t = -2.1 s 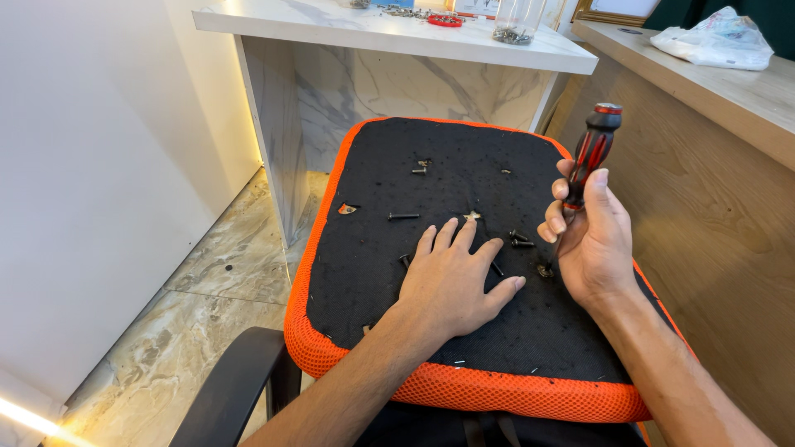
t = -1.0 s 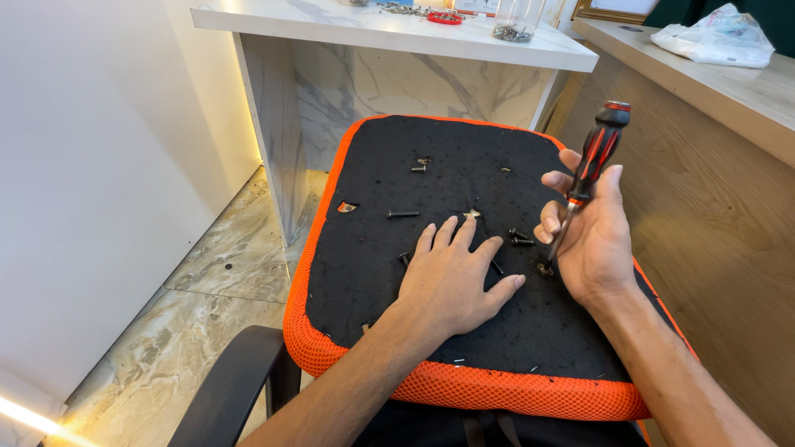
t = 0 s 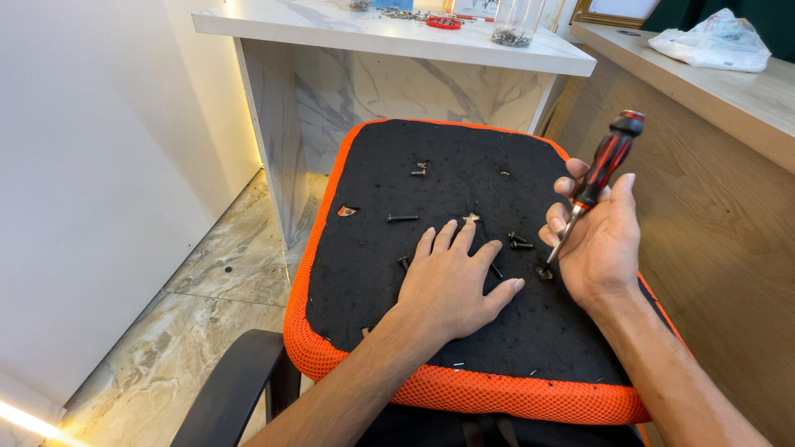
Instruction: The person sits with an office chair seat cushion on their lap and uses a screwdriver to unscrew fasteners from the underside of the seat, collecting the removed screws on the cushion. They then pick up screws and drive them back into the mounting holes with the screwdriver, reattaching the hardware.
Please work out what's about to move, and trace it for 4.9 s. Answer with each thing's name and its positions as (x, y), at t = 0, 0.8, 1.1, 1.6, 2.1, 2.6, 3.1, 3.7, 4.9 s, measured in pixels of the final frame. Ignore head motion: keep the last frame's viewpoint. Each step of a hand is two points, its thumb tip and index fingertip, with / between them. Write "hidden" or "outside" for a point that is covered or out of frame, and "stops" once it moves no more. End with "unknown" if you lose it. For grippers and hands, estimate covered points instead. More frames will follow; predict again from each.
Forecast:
red and black screwdriver: (596, 178) (593, 171) (581, 173) (591, 175) (601, 179) (609, 175) (585, 175) (589, 174) (613, 178)
right hand: (628, 176)/(575, 170) (596, 179)/(572, 170) (602, 173)/(573, 174) (612, 173)/(574, 173) (602, 175)/(581, 173) (617, 174)/(579, 172) stops

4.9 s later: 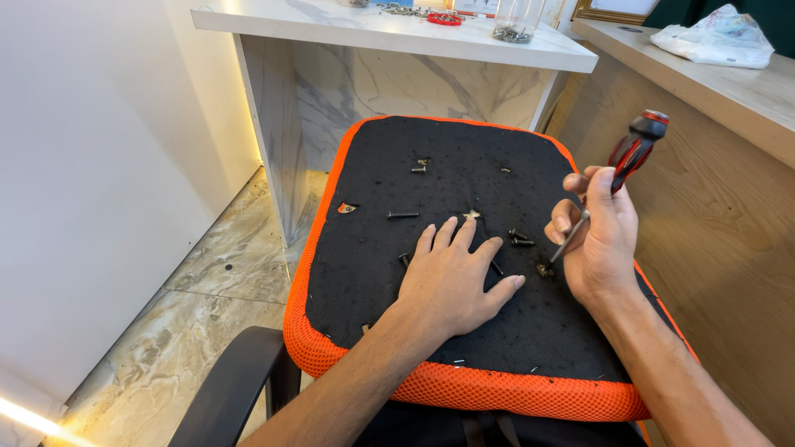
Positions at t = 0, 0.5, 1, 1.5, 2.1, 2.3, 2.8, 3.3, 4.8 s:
red and black screwdriver: (615, 174) (605, 169) (616, 185) (601, 170) (598, 169) (591, 172) (588, 174) stops
right hand: (616, 172)/(588, 174) (618, 173)/(582, 173) (592, 175)/(587, 178) (606, 168)/(585, 172) (609, 172)/(580, 173) (615, 171)/(573, 168) (618, 170)/(574, 167) (603, 170)/(574, 169) (609, 171)/(570, 169)

